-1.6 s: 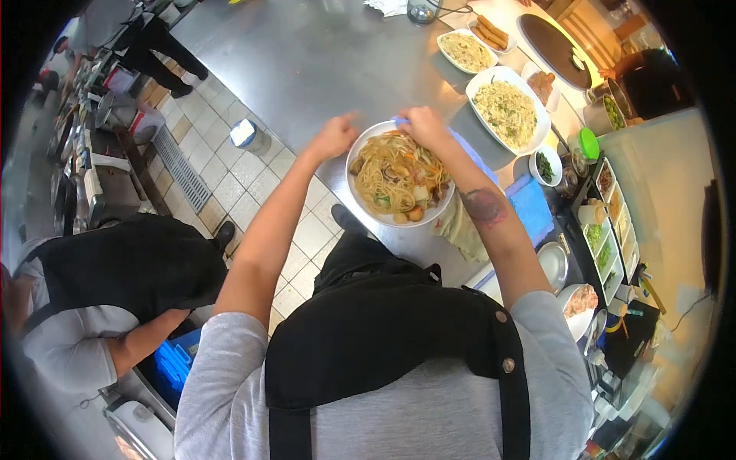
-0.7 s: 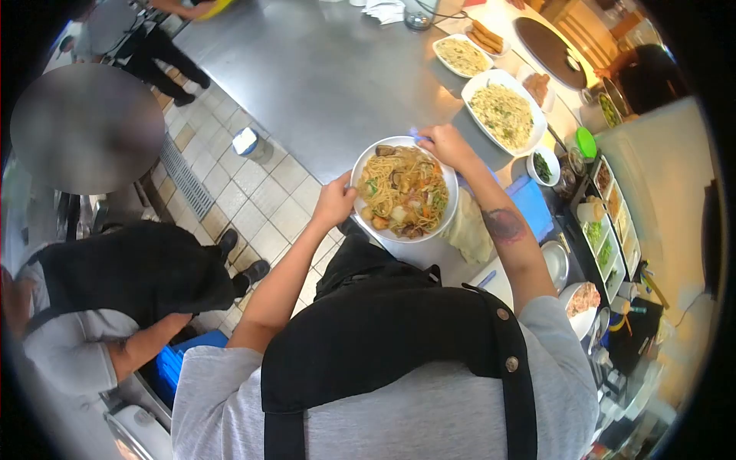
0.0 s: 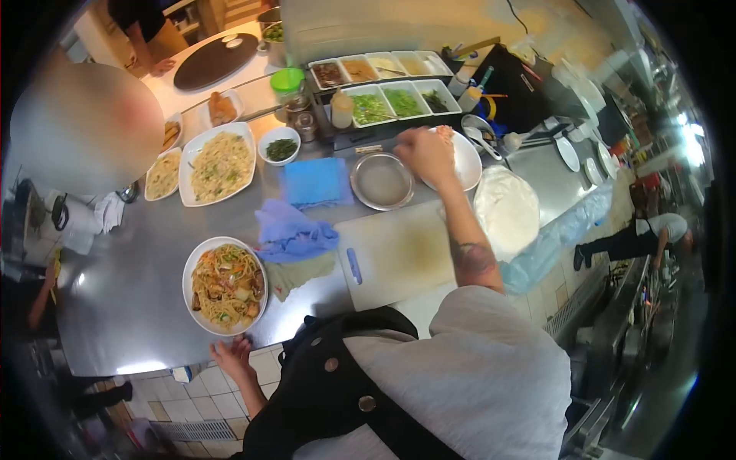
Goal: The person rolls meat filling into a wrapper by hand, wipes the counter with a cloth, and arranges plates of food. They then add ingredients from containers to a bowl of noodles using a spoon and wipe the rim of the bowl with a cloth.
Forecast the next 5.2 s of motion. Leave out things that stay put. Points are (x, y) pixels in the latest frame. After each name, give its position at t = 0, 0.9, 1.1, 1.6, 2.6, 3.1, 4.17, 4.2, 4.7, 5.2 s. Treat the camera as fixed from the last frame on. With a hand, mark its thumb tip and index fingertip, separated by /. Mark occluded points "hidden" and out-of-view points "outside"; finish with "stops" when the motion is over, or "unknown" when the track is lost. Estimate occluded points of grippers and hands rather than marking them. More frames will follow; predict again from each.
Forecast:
small metal tongs: hidden hidden hidden hidden (292, 239) (242, 296) (235, 297) (236, 302) (235, 310) (215, 310)
left hand: (218, 340)/(213, 341) (252, 386)/(251, 382) (252, 386)/(253, 381) (258, 383)/(259, 378) (261, 385)/(263, 379) stops
right hand: (400, 151)/(403, 140) (488, 130)/(492, 124) (489, 130)/(491, 124) (488, 125)/(497, 113) (302, 234)/(304, 221) (253, 291)/(241, 288) (241, 293)/(228, 288) (244, 297)/(230, 294) (245, 302)/(237, 297) (224, 306)/(217, 308)

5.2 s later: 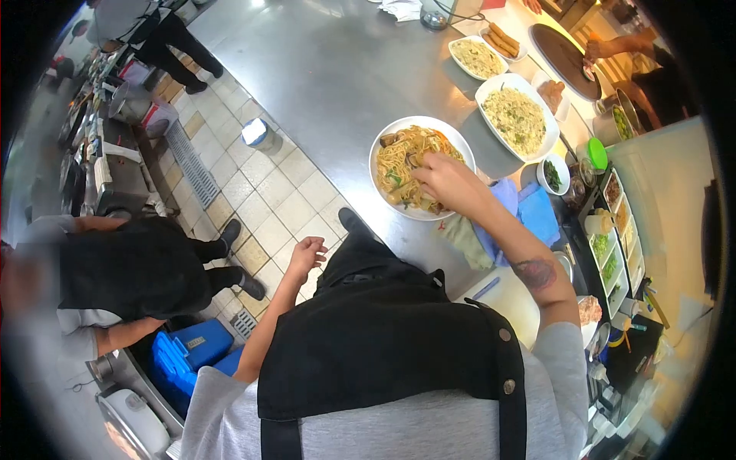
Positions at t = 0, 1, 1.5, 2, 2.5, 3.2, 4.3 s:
small metal tongs: (416, 176) (471, 175) (461, 197) (456, 166) (415, 123) (429, 147) (621, 335)
left hand: (319, 242)/(323, 241) (318, 246)/(323, 245) (319, 242)/(325, 240) (321, 241)/(327, 240) (319, 244)/(324, 242) (317, 244)/(321, 243) (294, 190)/(290, 181)
right hand: (427, 186)/(421, 178) (489, 177)/(488, 169) (483, 193)/(489, 187) (472, 169)/(478, 163) (427, 126)/(431, 117) (443, 137)/(452, 130) (619, 333)/(628, 337)

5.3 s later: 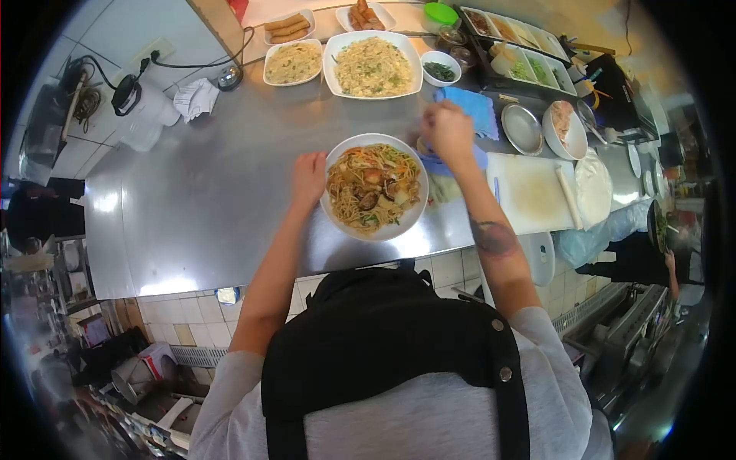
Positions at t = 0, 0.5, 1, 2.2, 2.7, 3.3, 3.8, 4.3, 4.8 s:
white bowl of stir-fried noodles: (374, 186) (375, 190) (369, 188) (375, 191) (373, 190) (372, 192) (366, 190) (365, 189) (308, 145)
crumpled lavender-blue cloth: (443, 159) (390, 149) (464, 161) (445, 184) (450, 166) (444, 192) (428, 211) (418, 220) (431, 214)
left hand: (323, 155)/(325, 157) (329, 159)/(327, 155) (318, 171)/(315, 168) (326, 160)/(321, 151) (339, 152)/(339, 149) (323, 168)/(323, 164) (314, 178)/(313, 173) (312, 179)/(311, 175) (258, 155)/(257, 155)
right hand: (428, 119)/(430, 118) (355, 144)/(349, 139) (485, 138)/(481, 135) (437, 168)/(432, 165) (420, 201)/(421, 199) (423, 202)/(418, 195) (405, 230)/(398, 225) (368, 241)/(366, 239) (443, 221)/(451, 200)

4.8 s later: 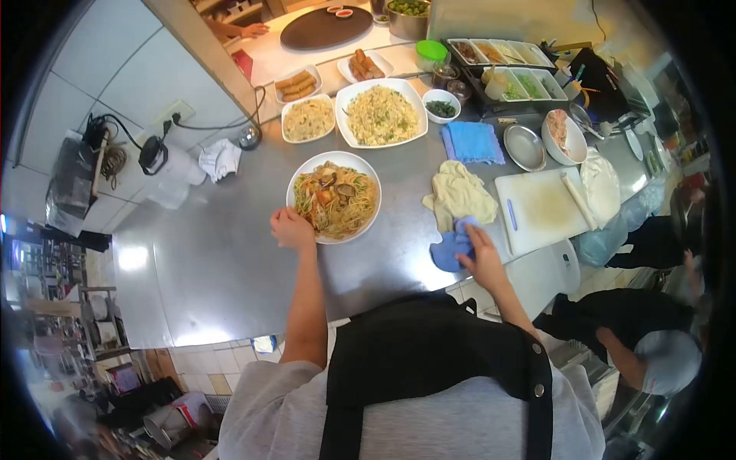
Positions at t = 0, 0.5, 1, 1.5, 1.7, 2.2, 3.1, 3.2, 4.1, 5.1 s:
white bowl of stir-fried noodles: (333, 197) (321, 179) stops
crumpled lavender-blue cloth: (454, 245) (449, 242) (397, 190) (433, 205) (439, 211) stops
left hand: (289, 210)/(287, 209) (280, 193)/(280, 196) (271, 219)/(257, 223) (271, 324)/(266, 330) (297, 334)/(291, 343) (313, 325)/(308, 335) (312, 319)/(308, 329) (312, 318)/(308, 328) (324, 377)/(320, 386) (390, 210)/(373, 204)
right hand: (466, 249)/(470, 228) (455, 248)/(452, 237) (389, 192)/(396, 179) (444, 220)/(444, 211) (448, 145)/(437, 116) unknown

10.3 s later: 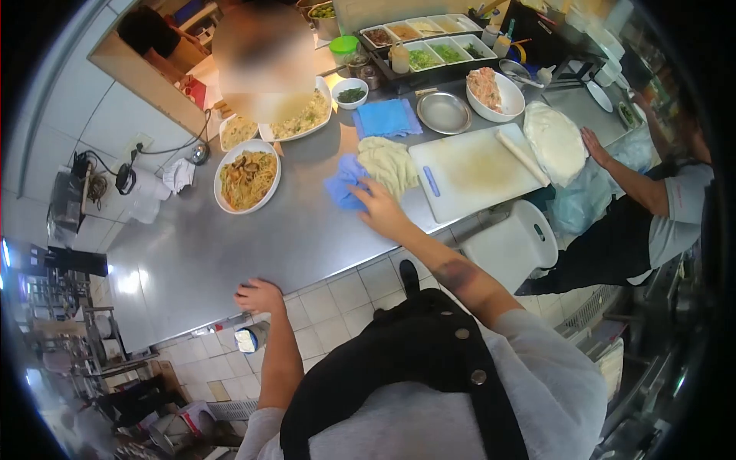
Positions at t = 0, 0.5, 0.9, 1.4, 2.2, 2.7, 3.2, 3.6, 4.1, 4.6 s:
white bowl of stir-fried noodles: (247, 177) (247, 177) (247, 177) (247, 177) (247, 177) (247, 175) (250, 178) (276, 206) (366, 151) (388, 100)
crumpled lavender-blue cloth: (346, 184) (310, 272) (351, 208) (361, 171) (391, 126) (391, 126) (391, 126) (391, 126) (391, 126) hidden
left hand: (250, 280)/(240, 288) (317, 381)/(305, 379) (313, 369)/(307, 364) (329, 338)/(326, 340) (229, 218)/(247, 218) (229, 195)/(248, 197) (234, 206)/(232, 199) (268, 237)/(259, 231) (347, 184)/(337, 169) (369, 119)/(357, 108)
right hand: (360, 211)/(352, 195) (308, 294)/(298, 291) (358, 219)/(353, 204) (370, 167)/(366, 154) (318, 216)/(320, 194) (318, 246)/(324, 230) (384, 132)/(386, 121) (432, 59)/(433, 58) (442, 48)/(446, 50) (439, 50)/(442, 54)

